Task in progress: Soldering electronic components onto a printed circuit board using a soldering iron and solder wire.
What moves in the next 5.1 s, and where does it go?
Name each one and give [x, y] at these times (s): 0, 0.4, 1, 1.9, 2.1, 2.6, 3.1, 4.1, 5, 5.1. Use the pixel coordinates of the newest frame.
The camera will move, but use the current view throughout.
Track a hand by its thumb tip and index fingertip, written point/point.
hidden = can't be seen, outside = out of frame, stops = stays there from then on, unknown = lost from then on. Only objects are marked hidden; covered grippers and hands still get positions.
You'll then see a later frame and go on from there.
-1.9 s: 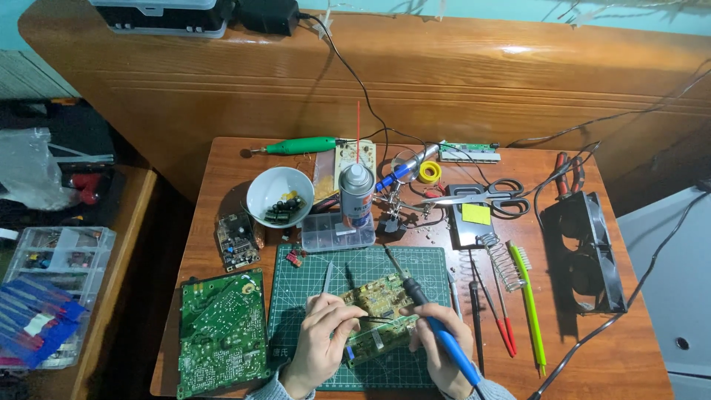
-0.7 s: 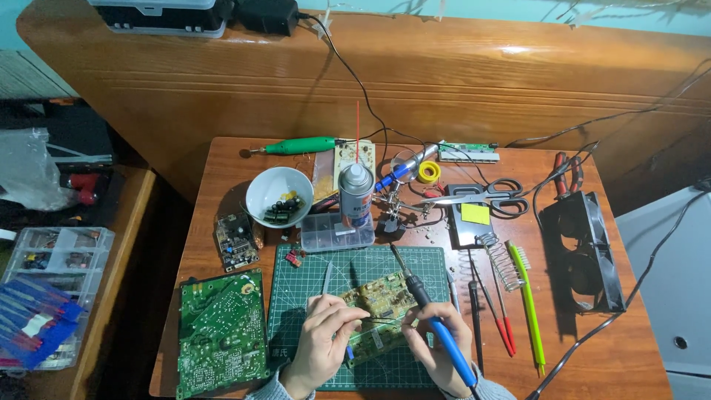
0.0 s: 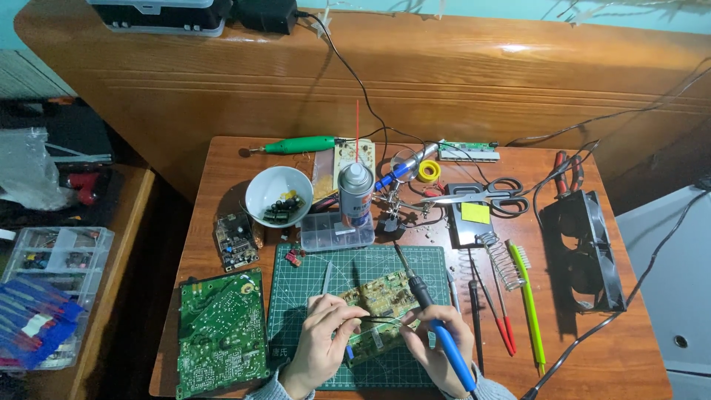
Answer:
blue-handled soldering iron: [439, 327] [439, 327] [439, 327] [437, 327] [437, 327] [441, 325] [460, 324] [452, 344] [446, 344] [446, 343]
black tweezers: [371, 319] [371, 318] [371, 318] [370, 318] [370, 319] [366, 315] [362, 301] [366, 295] stops
left hand: [358, 318]/[365, 313] [357, 319]/[364, 312] [357, 318]/[364, 314] [353, 317]/[364, 313] [353, 317]/[364, 313] [351, 314]/[360, 310] [352, 306]/[355, 299] [358, 301]/[358, 298] stops
right hand: [405, 330]/[419, 317] [405, 329]/[418, 315] [407, 331]/[419, 318] [404, 329]/[417, 317] [405, 330]/[417, 317] [407, 324]/[417, 313] [443, 318]/[446, 298] [442, 330]/[443, 330] [432, 327]/[435, 331] [433, 328]/[435, 331]

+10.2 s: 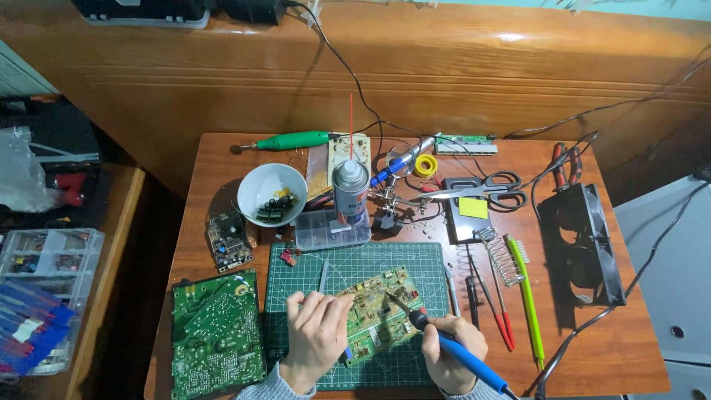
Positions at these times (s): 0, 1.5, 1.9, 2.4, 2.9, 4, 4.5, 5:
right hand: [430, 325]/[430, 325] [438, 328]/[439, 331] [442, 328]/[443, 332] [438, 330]/[438, 332] [435, 328]/[434, 331] [428, 329]/[430, 328] stops

